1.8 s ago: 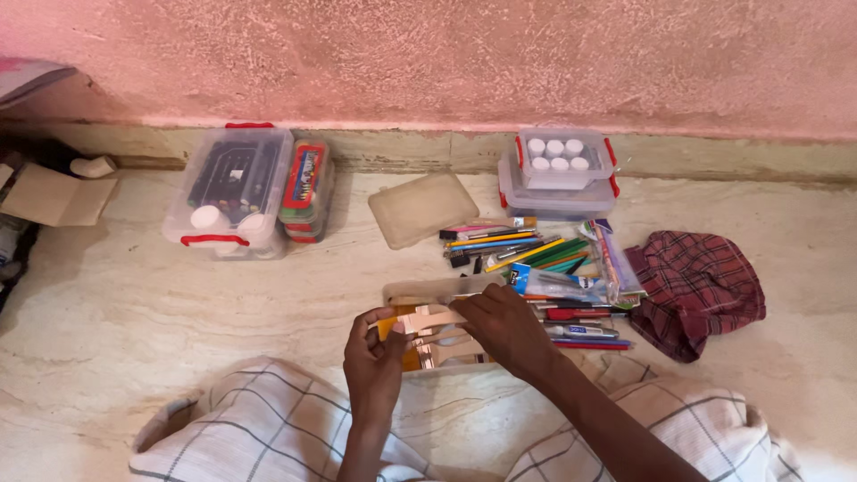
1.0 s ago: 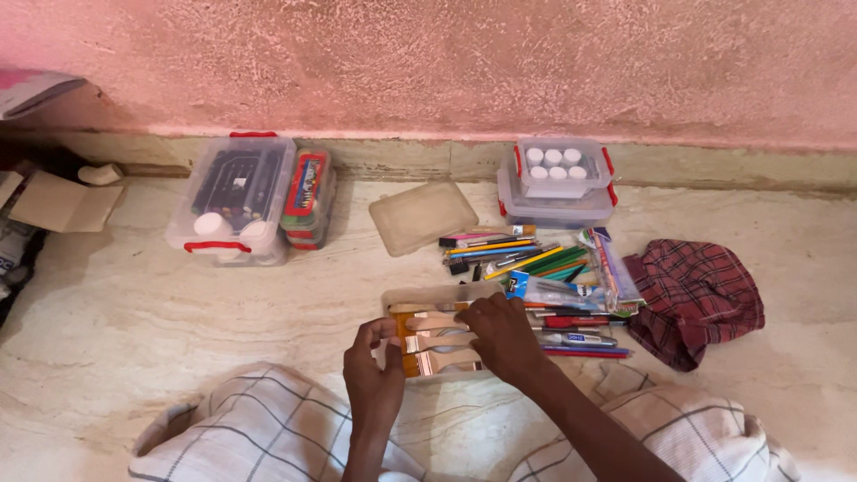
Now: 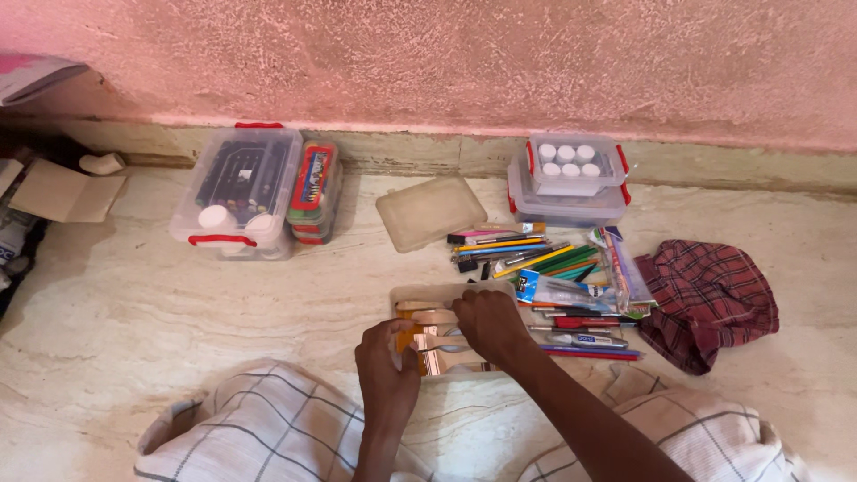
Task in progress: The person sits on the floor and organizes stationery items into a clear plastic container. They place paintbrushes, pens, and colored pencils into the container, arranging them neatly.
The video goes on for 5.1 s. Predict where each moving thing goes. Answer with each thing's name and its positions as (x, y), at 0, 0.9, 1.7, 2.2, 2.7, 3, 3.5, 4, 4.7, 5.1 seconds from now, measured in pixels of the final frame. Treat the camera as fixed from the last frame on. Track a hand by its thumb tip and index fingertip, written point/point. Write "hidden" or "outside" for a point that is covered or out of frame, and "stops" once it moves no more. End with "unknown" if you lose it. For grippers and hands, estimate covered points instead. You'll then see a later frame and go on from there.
flat wooden paintbrush: (434, 337) (449, 340) (470, 330) stops
black binder clip: (485, 270) (485, 270) (485, 270) (485, 270) (485, 270) (484, 267) (456, 245) hidden hidden hidden
left hand: (411, 349)/(408, 323) (436, 352)/(425, 327) (444, 350)/(432, 331) (450, 350)/(438, 343) (468, 318)/(465, 300) (491, 258)/(485, 257) (452, 222)/(458, 227) (448, 249)/(430, 258) (451, 256)/(460, 247) (447, 224)/(449, 223)
right hand: (463, 320)/(458, 310) (530, 319)/(518, 297) (540, 334)/(534, 311) (537, 335)/(532, 314) (533, 333)/(529, 313) (532, 332)/(526, 313) (525, 333)/(522, 317) stops

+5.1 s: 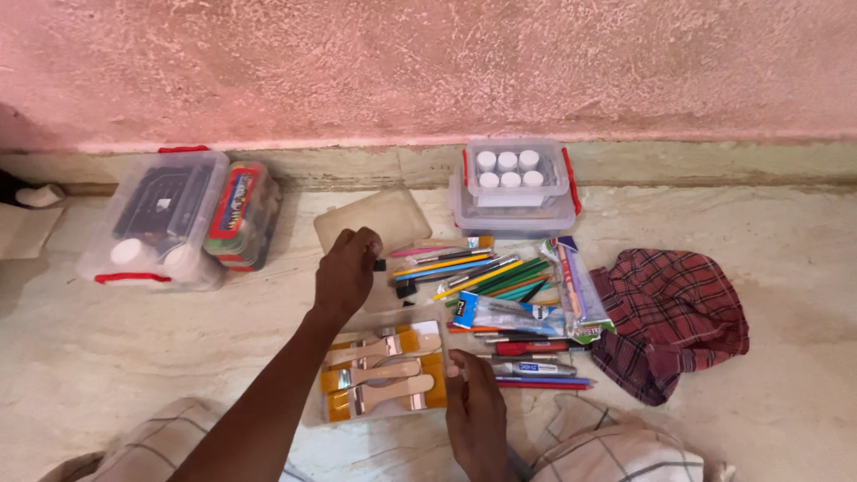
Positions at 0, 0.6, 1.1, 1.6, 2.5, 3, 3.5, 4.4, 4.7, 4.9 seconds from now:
clear open plastic container: (379, 364) (379, 363) (380, 366) (380, 367) (361, 365) stops
black binder clip: (406, 289) (406, 285) (398, 287) (391, 289) (403, 373) (399, 362) (425, 330) (423, 328) stops
left hand: (372, 249)/(374, 248) (402, 285)/(414, 281) (392, 292)/(408, 273) (379, 290)/(393, 278) (396, 376)/(399, 365) (387, 361)/(396, 355) (366, 359)/(377, 336) (379, 370)/(382, 350) (377, 370)/(381, 350) (368, 367)/(379, 349)
right hand: (454, 369)/(456, 353) (453, 369)/(454, 355) (451, 369)/(453, 355) (452, 370)/(454, 355) (409, 396)/(416, 359) (396, 376)/(398, 350) (416, 348)/(418, 313) (428, 358)/(426, 328) (432, 341)/(420, 317) (426, 334)/(421, 314)

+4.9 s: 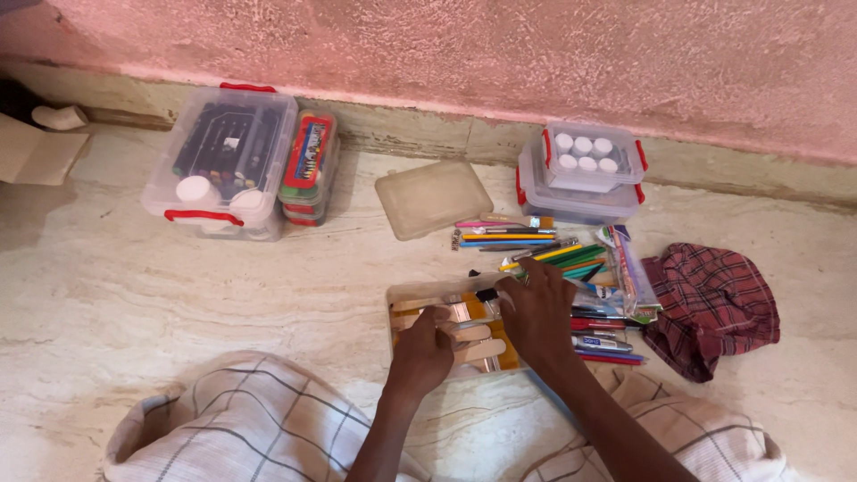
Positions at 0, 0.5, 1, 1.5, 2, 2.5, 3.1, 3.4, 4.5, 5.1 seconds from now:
clear open plastic container: (455, 327) (455, 327) (455, 327) (455, 327) (455, 327) (455, 327) (455, 327) (455, 327) (455, 327) (474, 343)
black binder clip: hidden (478, 319) (505, 317) (506, 318) (506, 323) (508, 327) stops
black binder clip: hidden hidden hidden hidden hidden (472, 327) hidden hidden (512, 358) (516, 377)
left hand: (441, 331)/(447, 315) (458, 306)/(461, 295) (446, 316)/(458, 299) (449, 311)/(458, 301) (442, 302)/(449, 300) (459, 307)/(461, 310) (488, 360)/(495, 357) (486, 366)/(491, 367) (494, 371)/(481, 382) (495, 411)/(468, 395)
right hand: (503, 304)/(499, 285) (476, 332)/(475, 307) (496, 330)/(512, 303) (497, 328)/(514, 298) (512, 305)/(519, 291) (481, 333)/(473, 315) (528, 328)/(540, 332) (528, 327)/(526, 322) (527, 351)/(525, 335) (475, 281)/(473, 265)

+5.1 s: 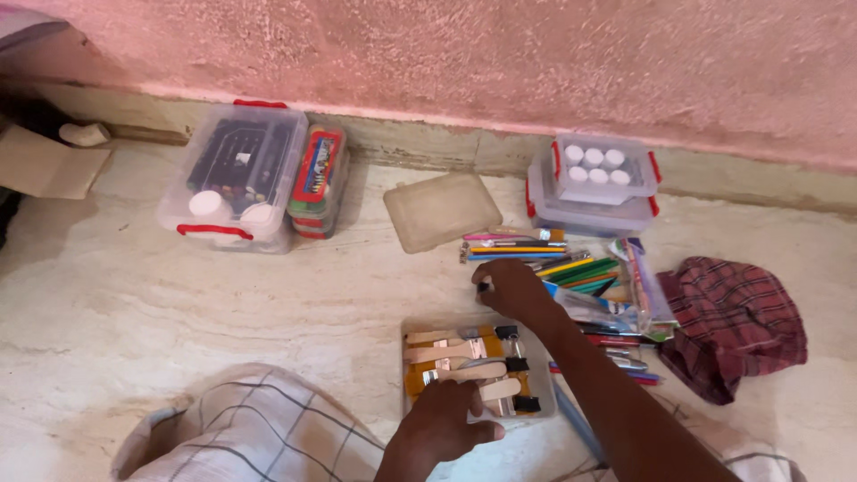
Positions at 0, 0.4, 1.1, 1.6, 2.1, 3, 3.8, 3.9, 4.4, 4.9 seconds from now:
small black binder clip: (482, 287) (494, 284) (522, 385) (498, 383) (500, 385) (513, 378) hidden hidden hidden hidden
left hand: (501, 437)/(473, 419) (497, 431)/(476, 405) (501, 436)/(479, 409) (500, 434)/(479, 404) (499, 433)/(479, 401) (500, 434)/(477, 404) (418, 387)/(429, 351) (415, 387)/(427, 349) (396, 369)/(389, 329) (401, 361)/(389, 324)
right hand: (481, 299)/(479, 283) (491, 276)/(499, 277) (527, 352)/(520, 340) (510, 370)/(513, 372) (512, 394)/(493, 380) (521, 368)/(507, 361) (498, 385)/(496, 366) (496, 389)/(496, 370) (492, 382)/(493, 363) (501, 360)/(496, 355)

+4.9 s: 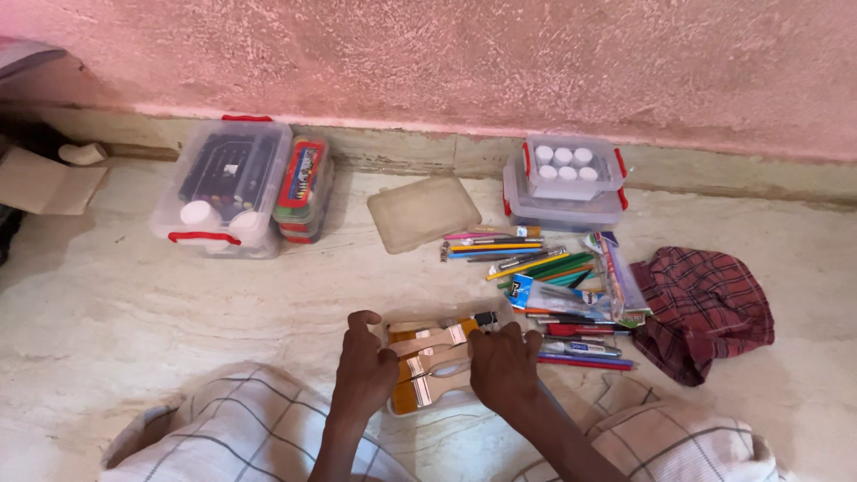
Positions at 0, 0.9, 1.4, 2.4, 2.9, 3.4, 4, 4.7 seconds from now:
blue and clear stationery packet: (557, 299) (557, 299) (549, 304) (455, 327) (373, 340) (372, 286) (386, 272) (389, 279)
black and silver pen: hidden (568, 327) (568, 327) (568, 327) (568, 327) (568, 327) (559, 322) (601, 309)
left hand: (383, 353)/(372, 319) (381, 354)/(372, 312) (503, 324)/(513, 301) (477, 349)/(469, 334) (376, 330)/(388, 324) (379, 287)/(384, 283) (388, 290)/(379, 259) (485, 374)/(482, 347)
right hand: (479, 350)/(474, 346) (573, 337)/(574, 324) (579, 325)/(582, 294) (475, 380)/(471, 347) (546, 381)/(534, 367) (592, 342)/(576, 325) (568, 347)/(565, 314) (588, 307)/(587, 305)

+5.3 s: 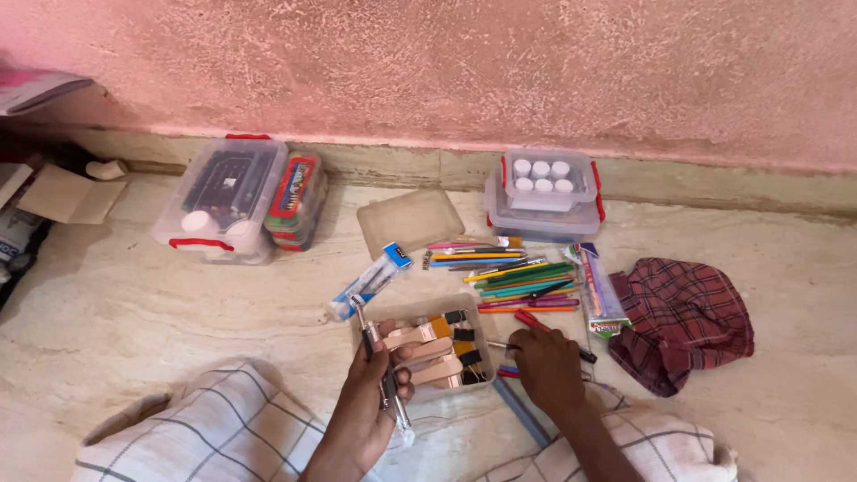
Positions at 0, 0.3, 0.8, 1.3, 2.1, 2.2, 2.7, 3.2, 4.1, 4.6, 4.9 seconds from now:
clear open plastic container: (423, 347) (423, 347) (423, 347) (423, 347) (423, 347) (423, 347) (423, 347) (423, 347) (423, 347) (411, 342) (395, 320)
black and silver pen: (379, 361) (381, 362) (373, 349) (395, 348) (375, 329) (377, 328) (377, 328) (382, 327) (358, 335) (420, 370) (410, 364)
black and silver pen: (516, 348) (502, 322) (379, 373) (386, 370) (366, 346) (367, 345) (368, 345) (372, 346) (353, 347) hidden hidden
black and silver pen: (508, 266) (508, 266) (508, 266) (508, 266) (520, 270) (517, 273) (511, 261) (499, 257) (574, 309) (504, 345) (523, 331)
black and silver pen: (485, 250) (485, 250) (485, 250) (485, 250) (485, 250) (485, 250) (485, 250) (484, 247) (576, 303) (507, 346) (526, 334)
yellow pencil: (508, 272) (508, 272) (508, 272) (508, 272) (509, 277) (510, 286) (508, 262) (494, 316) stops
left hand: (380, 337)/(391, 320) (389, 348)/(389, 316) (393, 354)/(387, 315) (403, 362)/(408, 328) (371, 329)/(381, 310) (376, 329)/(384, 312) (377, 330)/(385, 312) (385, 334)/(389, 314) (377, 341)/(379, 322) (431, 393)/(438, 381) (418, 386)/(420, 363)
right hand: (515, 354)/(514, 345) (511, 337)/(513, 330) (497, 343)/(479, 342) (467, 355)/(433, 346) (528, 292)/(524, 271) (529, 296)/(526, 276) (515, 303)/(517, 260) (518, 264)/(497, 247) (559, 319)/(557, 323) (496, 372)/(492, 355) (516, 345)/(524, 327)

